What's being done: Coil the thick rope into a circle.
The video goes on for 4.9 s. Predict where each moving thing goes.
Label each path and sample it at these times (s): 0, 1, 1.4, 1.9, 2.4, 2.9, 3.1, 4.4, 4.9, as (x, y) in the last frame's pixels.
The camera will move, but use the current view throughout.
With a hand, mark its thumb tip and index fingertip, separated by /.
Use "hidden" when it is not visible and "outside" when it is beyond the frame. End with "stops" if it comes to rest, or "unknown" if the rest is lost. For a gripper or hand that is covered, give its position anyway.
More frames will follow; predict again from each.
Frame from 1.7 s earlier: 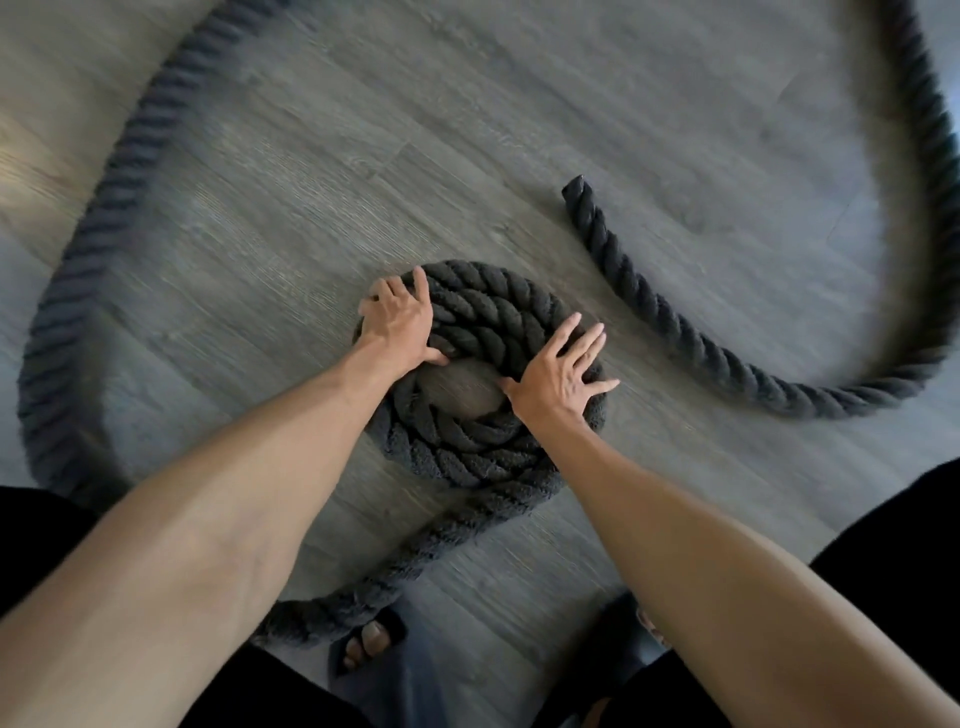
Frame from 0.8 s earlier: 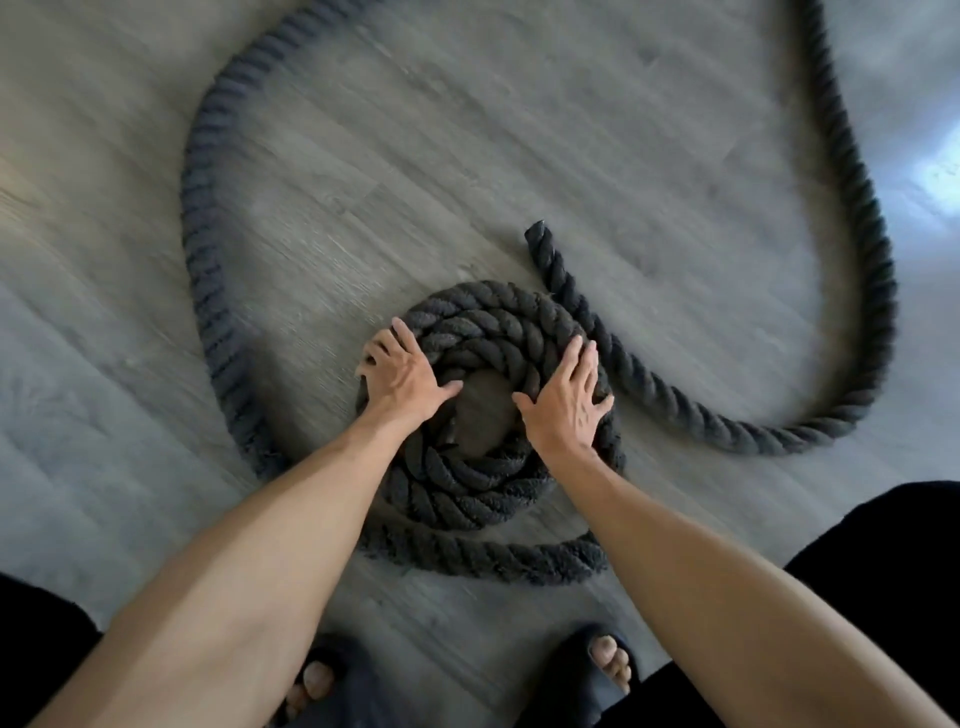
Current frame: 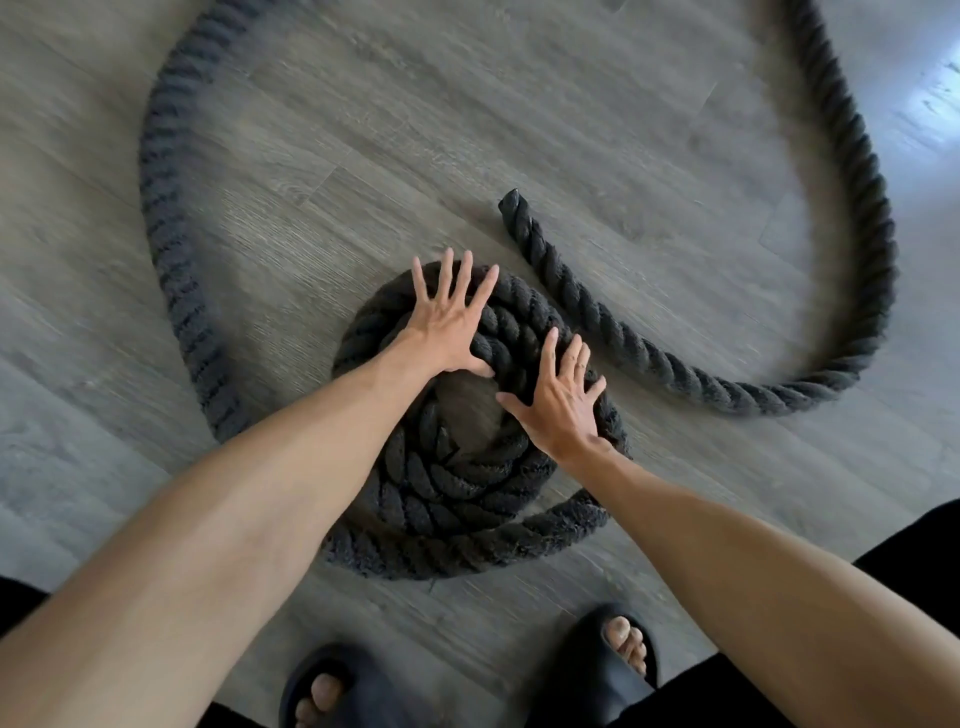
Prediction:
thick dark gray rope: (465, 480) (415, 427) (416, 423) (413, 377) (433, 277) (427, 275) (421, 276) (458, 116) (478, 55)
left hand: (492, 375)/(483, 263) (405, 348)/(301, 297) (427, 347)/(388, 256) (407, 297)/(348, 218) (399, 222)/(308, 190) (436, 203)/(423, 96) (433, 190)/(433, 90) (434, 48)/outside outside
right hand: (498, 392)/(555, 333) (462, 385)/(503, 314) (461, 380)/(500, 311) (471, 328)/(516, 271) (463, 196)/(457, 130) (461, 230)/(539, 221) (458, 226)/(532, 214) (494, 81)/(528, 41) (514, 13)/outside

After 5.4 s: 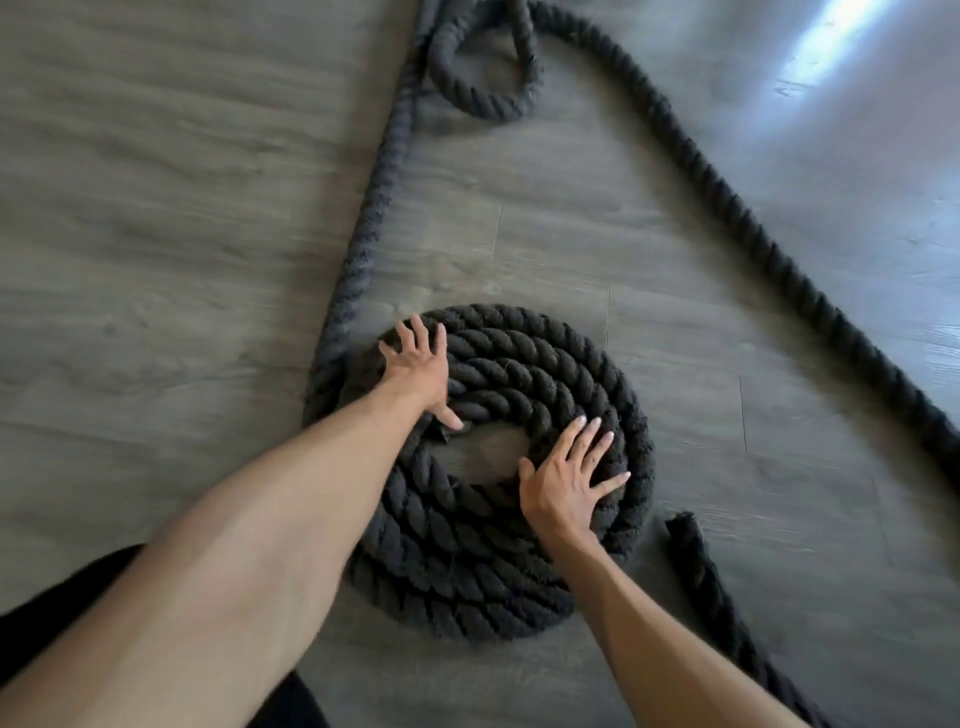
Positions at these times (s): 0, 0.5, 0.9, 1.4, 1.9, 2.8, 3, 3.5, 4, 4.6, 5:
thick dark gray rope: (487, 488) (484, 408) (483, 314) (490, 303) (456, 233) (457, 209) (457, 205) (457, 205) (457, 205) (456, 182) (455, 151)
thick dark gray rope: (735, 218) (735, 218) (735, 218) (735, 218) (735, 218) outside (515, 16) (622, 78) (725, 92) stops
left hand: (460, 427)/(432, 321) (465, 358)/(402, 288) (471, 279)/(379, 262) (487, 238)/(441, 161) (448, 179)/(398, 119) (452, 151)/(385, 115) (418, 78)/(390, 80) (566, 78)/(550, 81) (581, 99)/(575, 91) (471, 100)/(458, 54) (462, 81)/(441, 36)
right hand: (521, 459)/(583, 425) (530, 358)/(548, 304) (513, 253)/(498, 201) (519, 274)/(560, 245) (492, 190)/(506, 149) (447, 66)/(460, 61) (434, 71)/(451, 71) (612, 106)/(629, 103) (625, 130)/(654, 116) (496, 135)/(532, 94) (493, 128)/(534, 100)

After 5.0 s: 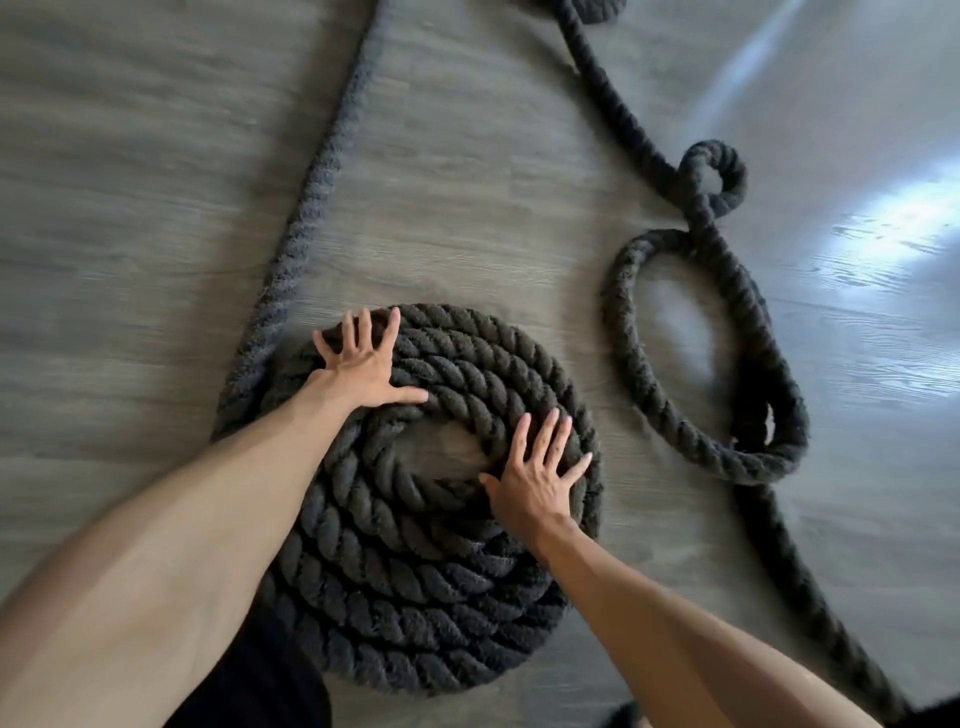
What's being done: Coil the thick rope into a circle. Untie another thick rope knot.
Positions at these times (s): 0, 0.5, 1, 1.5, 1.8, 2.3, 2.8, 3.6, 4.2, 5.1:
thick dark gray rope: (427, 495) (460, 367) (461, 303) (462, 289) (453, 234) (468, 204) (466, 126) (468, 103) (453, 44) (455, 24)
thick dark gray rope: (720, 263) (720, 263) (720, 263) (720, 263) (720, 263) (720, 263) (720, 263) (720, 263) (720, 263) (571, 155)
left hand: (432, 397)/(394, 311) (434, 297)/(359, 264) (425, 252)/(343, 254) (452, 210)/(423, 138) (438, 159)/(380, 109) (444, 131)/(378, 92) (422, 86)/(360, 79) (454, 31)/outside outside outside/(539, 0)
right hand: (481, 467)/(533, 415) (503, 308)/(502, 254) (485, 232)/(461, 181) (489, 239)/(525, 215) (483, 184)/(496, 149) (483, 165)/(527, 139) (469, 86)/(473, 42) (486, 70)/(503, 34) (487, 12)/outside (587, 38)/(601, 59)

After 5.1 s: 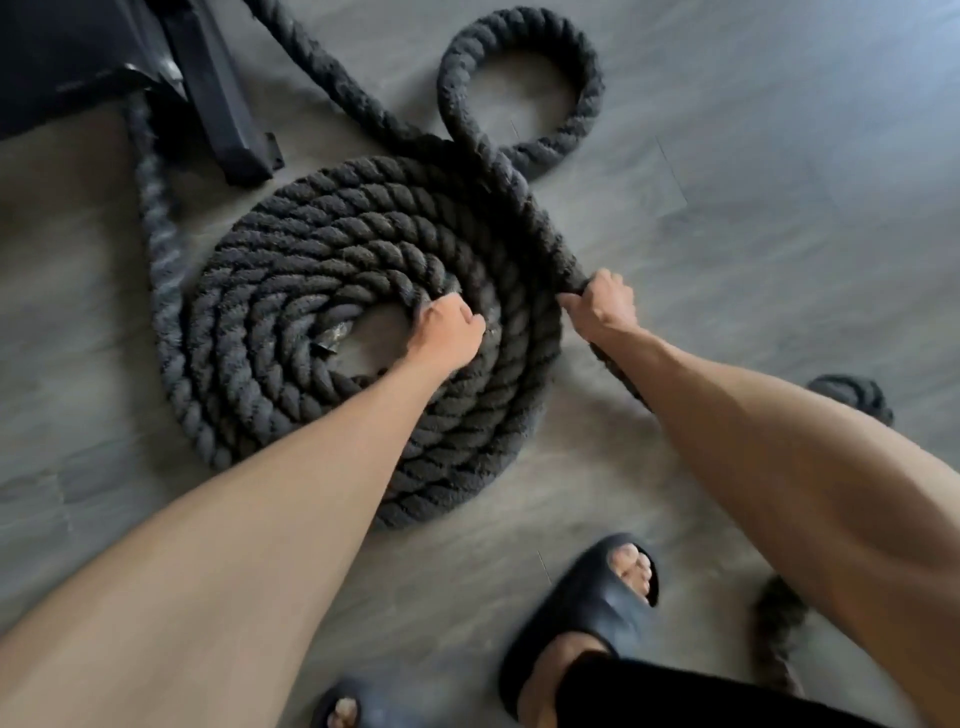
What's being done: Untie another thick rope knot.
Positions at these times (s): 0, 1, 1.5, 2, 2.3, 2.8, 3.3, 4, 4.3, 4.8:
thick dark gray rope: (562, 270) (763, 269) (848, 298) (822, 237) (937, 225) outside outside outside outside outside
left hand: (479, 314)/(472, 322) outside outside outside outside outside outside outside outside unknown
right hand: (561, 296)/(591, 299) outside outside outside outside outside outside outside outside outside

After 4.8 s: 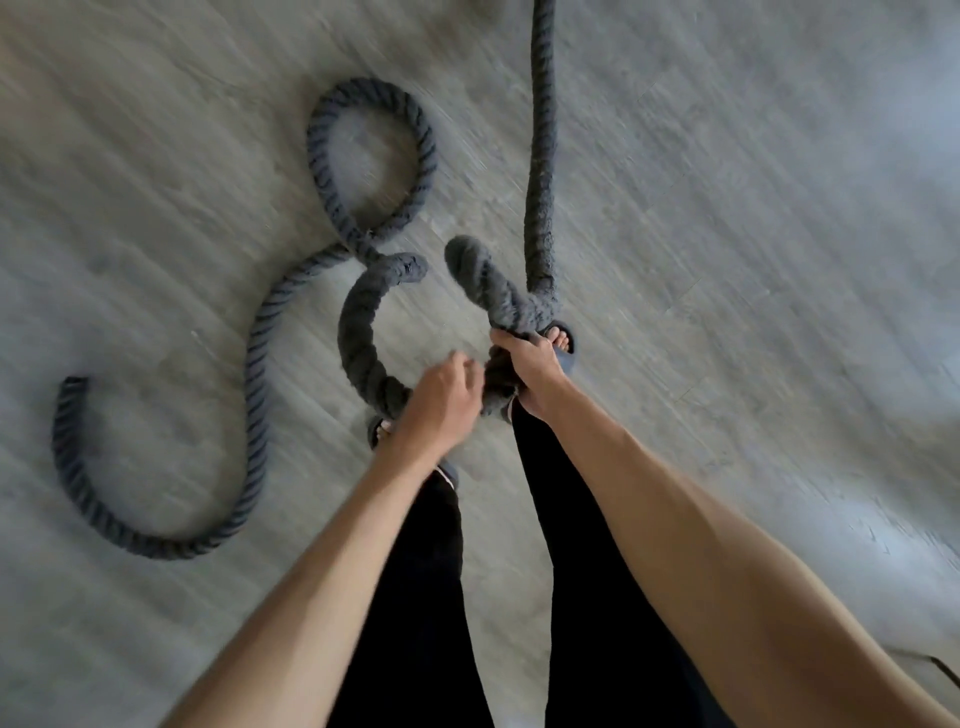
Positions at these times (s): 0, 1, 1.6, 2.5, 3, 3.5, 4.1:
thick dark gray rope: (507, 315) (376, 390) (337, 411) (339, 463) (337, 427) (389, 482) (404, 492)
left hand: (470, 361)/(459, 366) (369, 513)/(372, 541) (317, 533)/(293, 530) (313, 547)/(306, 550) (317, 453)/(287, 445) (345, 515)/(330, 507) (356, 525)/(364, 486)
right hand: (482, 334)/(487, 339) (372, 405)/(400, 399) (283, 369)/(284, 341) (314, 371)/(297, 369) (405, 360)/(374, 378) (414, 360)/(364, 386) (437, 376)/(410, 384)

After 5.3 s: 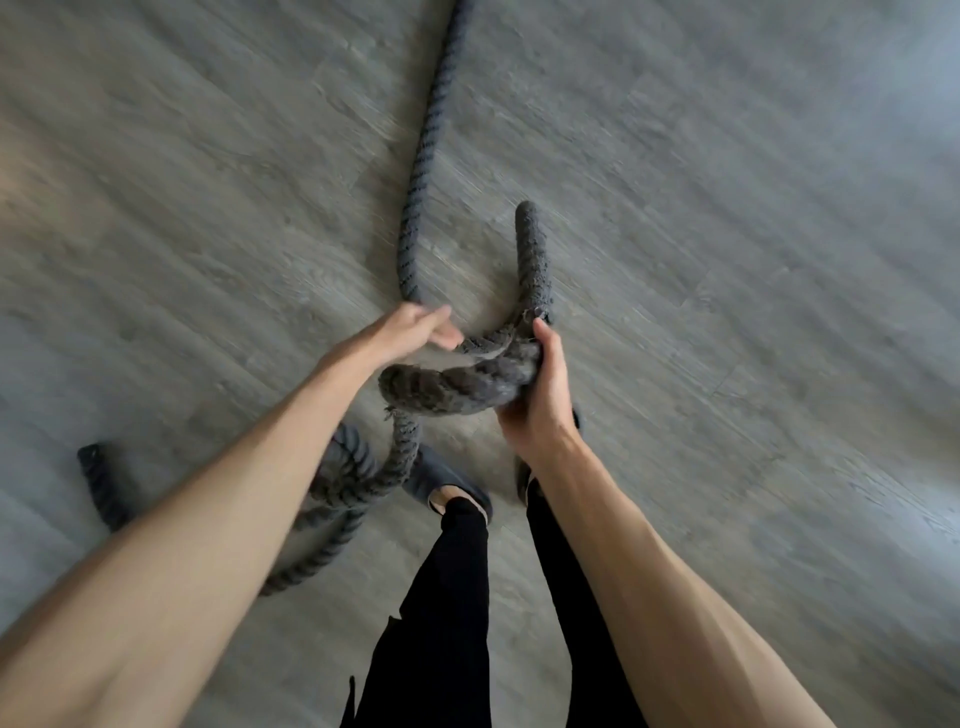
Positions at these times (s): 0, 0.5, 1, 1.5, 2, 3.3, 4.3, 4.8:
thick dark gray rope: (473, 386) (616, 411) (597, 403) (609, 441) (614, 597) outside outside outside
left hand: (449, 312)/(458, 348) (563, 423)/(540, 432) (603, 395)/(552, 405) (591, 355)/(591, 385) (598, 596)/(565, 581) (392, 705)/(391, 699) outside outside
right hand: (524, 319)/(495, 332) (678, 320)/(626, 328) (548, 454)/(543, 433) (556, 482)/(511, 465) (731, 546)/(677, 530) outside outside outside

